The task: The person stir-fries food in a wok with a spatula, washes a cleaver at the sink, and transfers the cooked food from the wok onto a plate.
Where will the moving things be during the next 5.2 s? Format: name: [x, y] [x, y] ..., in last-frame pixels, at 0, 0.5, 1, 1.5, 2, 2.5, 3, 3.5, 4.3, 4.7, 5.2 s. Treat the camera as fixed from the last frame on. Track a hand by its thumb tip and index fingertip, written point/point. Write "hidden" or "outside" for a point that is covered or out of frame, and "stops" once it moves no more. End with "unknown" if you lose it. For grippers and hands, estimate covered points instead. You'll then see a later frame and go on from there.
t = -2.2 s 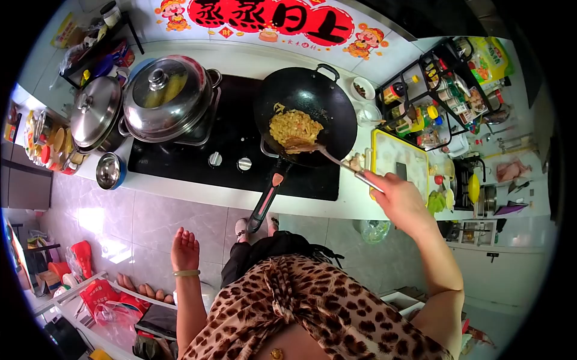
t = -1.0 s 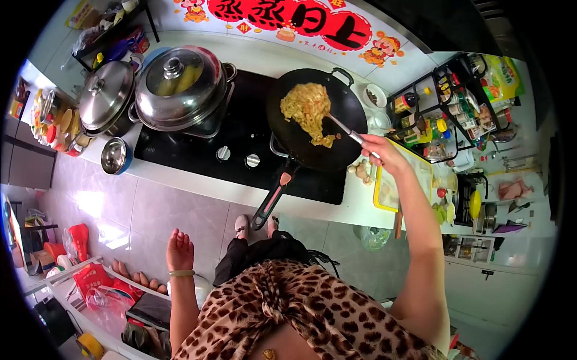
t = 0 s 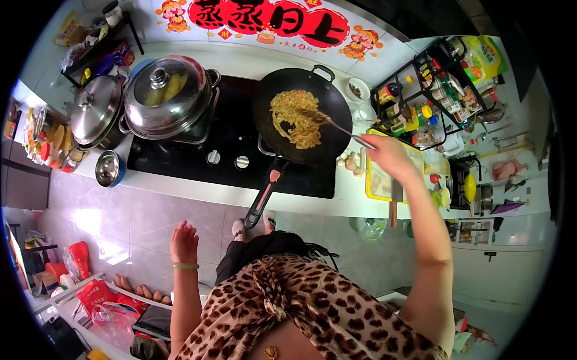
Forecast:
long-handled spatula: [341, 129] [317, 116] [334, 125] [354, 128] [320, 133] [327, 146] [362, 127] [321, 150] [357, 129] [314, 114] [325, 130]
stir-fried food: [296, 117] [291, 119] [301, 111] [298, 108] [284, 120] [301, 118] [300, 116] [287, 128] [298, 116] [287, 111] [294, 114]
left hand: [173, 211]/[175, 207] [224, 162]/[227, 156] [240, 147]/[238, 147] [236, 151]/[240, 143] [197, 224]/[195, 217] [182, 249]/[182, 247] [183, 246]/[183, 244] [183, 248]/[183, 247] [183, 250]/[183, 249] [187, 258]/[188, 256] [187, 243]/[187, 241]
right hand: [362, 136]/[356, 121] [344, 131]/[336, 117] [359, 137]/[346, 121] [379, 139]/[372, 131] [344, 150]/[338, 132] [352, 160]/[340, 145] [384, 131]/[380, 130] [352, 169]/[343, 151] [379, 135]/[372, 126] [338, 126]/[330, 114] [345, 140]/[335, 124]

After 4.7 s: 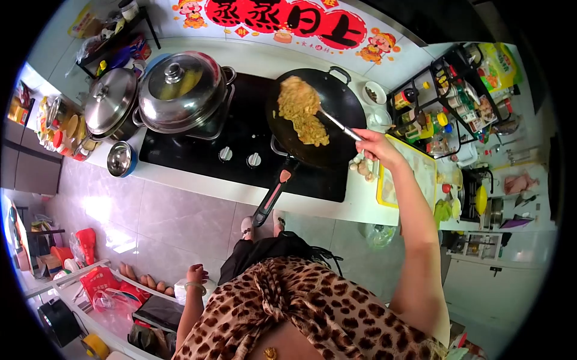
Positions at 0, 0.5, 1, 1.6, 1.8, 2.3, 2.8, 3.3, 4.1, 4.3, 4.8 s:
long-handled spatula: [328, 116] [338, 133] [354, 116] [348, 142] [344, 141] [374, 133] [339, 146] [336, 153] [336, 137] [336, 148] [337, 129]
stir-fried food: [301, 112] [307, 116] [310, 120] [315, 123] [312, 116] [312, 116] [299, 127] [310, 122] [300, 125] [306, 130] [309, 121]
left hand: [193, 251]/[193, 250] [193, 237]/[194, 235] [192, 246]/[192, 244] [194, 241]/[195, 239] [190, 234]/[191, 232] [193, 244]/[193, 242] [195, 247]/[195, 246] [193, 235]/[193, 233] [196, 247]/[197, 246] [199, 242]/[200, 240] [192, 238]/[192, 236]
right hand: [351, 130]/[344, 118] [357, 145]/[349, 128] [380, 128]/[374, 114] [378, 150]/[363, 139] [368, 146]/[355, 132] [394, 141]/[389, 134] [369, 163]/[362, 146] [362, 159]/[350, 145] [364, 152]/[356, 134] [365, 162]/[354, 145] [362, 141]/[349, 125]

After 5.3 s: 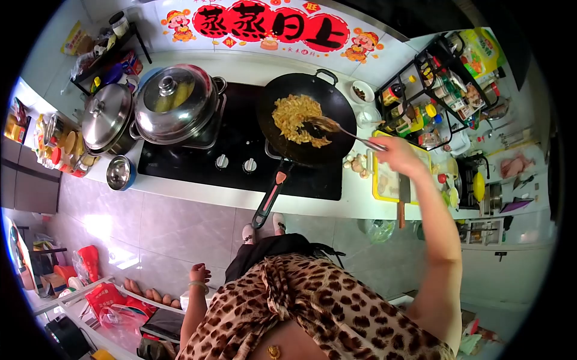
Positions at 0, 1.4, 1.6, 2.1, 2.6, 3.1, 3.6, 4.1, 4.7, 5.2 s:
long-handled spatula: [349, 134] [333, 151] [327, 145] [319, 168] [319, 168] [319, 168] [319, 168] [319, 168] hidden hidden
stir-fried food: [298, 119] [297, 122] [298, 122] [298, 132] [298, 132] [298, 132] [298, 132] [298, 132] hidden hidden
cleaver with wooden handle: [403, 193] [403, 193] [403, 193] [403, 193] [403, 193] [403, 193] [399, 193] [474, 199] [476, 188] [474, 176]
black faucet handle: hidden hidden hidden hidden hidden hidden hidden hidden [485, 165] [476, 154]
left hand: [195, 250]/[196, 249] [186, 249]/[187, 248] [186, 252]/[187, 251] [216, 258]/[215, 258] [309, 242]/[302, 243] [395, 235]/[394, 234] [386, 204]/[380, 206] [460, 209]/[457, 206] [469, 190]/[466, 189] [467, 176]/[464, 177]
right hand: [371, 139]/[362, 123] [364, 167]/[351, 151] [347, 157]/[337, 142] [363, 231]/[365, 212] [370, 301]/[369, 295] [391, 289]/[389, 285] [405, 281]/[403, 276] [440, 257]/[439, 253] [470, 203]/[466, 203] [472, 145]/[470, 147]

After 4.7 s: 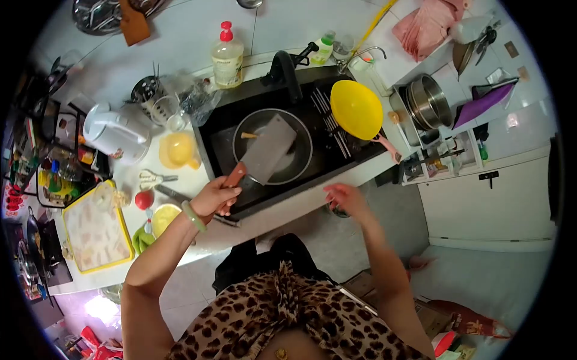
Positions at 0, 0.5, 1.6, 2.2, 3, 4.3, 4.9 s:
cleaver with wooden handle: [265, 153] [286, 113] [290, 118] [287, 120] [285, 125] [286, 129] [275, 138]
black faucet handle: [294, 61] [290, 54] [282, 60] stops
left hand: [234, 175]/[230, 176] [260, 124]/[256, 132] [261, 132]/[259, 142] [256, 135]/[258, 144] [263, 137]/[259, 143] [267, 116]/[258, 115] [265, 150]/[262, 153]
right hand: [324, 175]/[318, 178] [287, 41]/[286, 49] [287, 151]/[283, 127] [292, 145]/[284, 125] [286, 113]/[284, 111] [283, 121]/[277, 122] [277, 120]/[271, 126]

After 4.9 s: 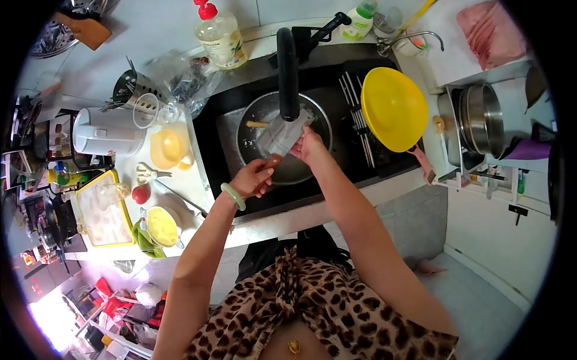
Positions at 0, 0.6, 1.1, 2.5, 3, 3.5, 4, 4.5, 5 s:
cleaver with wooden handle: [283, 138] [294, 145] [302, 168] [250, 267] [117, 264] [96, 210] [104, 209] stops
black faucet handle: [303, 40] [311, 37] [333, 60] stops
left hand: [265, 155]/[264, 155] [274, 151]/[274, 158] [287, 177]/[287, 193] [230, 284]/[234, 279] [119, 276]/[125, 270] [98, 200]/[103, 198] [149, 261]/[147, 257] [218, 274]/[215, 269] [441, 231]/[446, 221]
right hand: [293, 110]/[286, 115] [310, 47]/[313, 20] [329, 71]/[326, 47] [320, 231]/[316, 224] [304, 255]/[306, 254] [301, 294]/[305, 287] [323, 249]/[323, 254] [349, 247]/[349, 239] [388, 265]/[388, 256]

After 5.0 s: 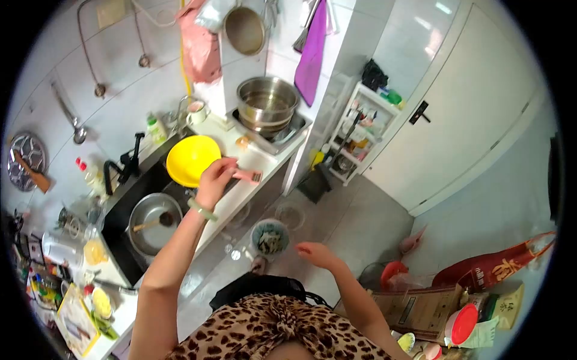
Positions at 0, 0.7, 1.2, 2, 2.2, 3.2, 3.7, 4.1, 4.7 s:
purple towel: [311, 56] [318, 44] [348, 38] [343, 32] [337, 42] hidden hidden hidden hidden
dish rack drawer: [149, 320] [149, 320] [149, 320] [149, 320] [149, 320] [149, 320] [149, 320] [148, 314] [155, 343]
left hand: [226, 156]/[228, 148] [299, 65]/[298, 67] [341, 66]/[338, 60] [360, 82]/[345, 62] [331, 156]/[323, 157] outside outside outside outside
right hand: [291, 240]/[288, 234] [342, 206]/[338, 203] [339, 66]/[321, 66] [348, 67]/[336, 67] [333, 66]/[323, 68] [127, 333]/[126, 329] [127, 322]/[123, 314] [133, 323]/[125, 313] [134, 350]/[134, 349]

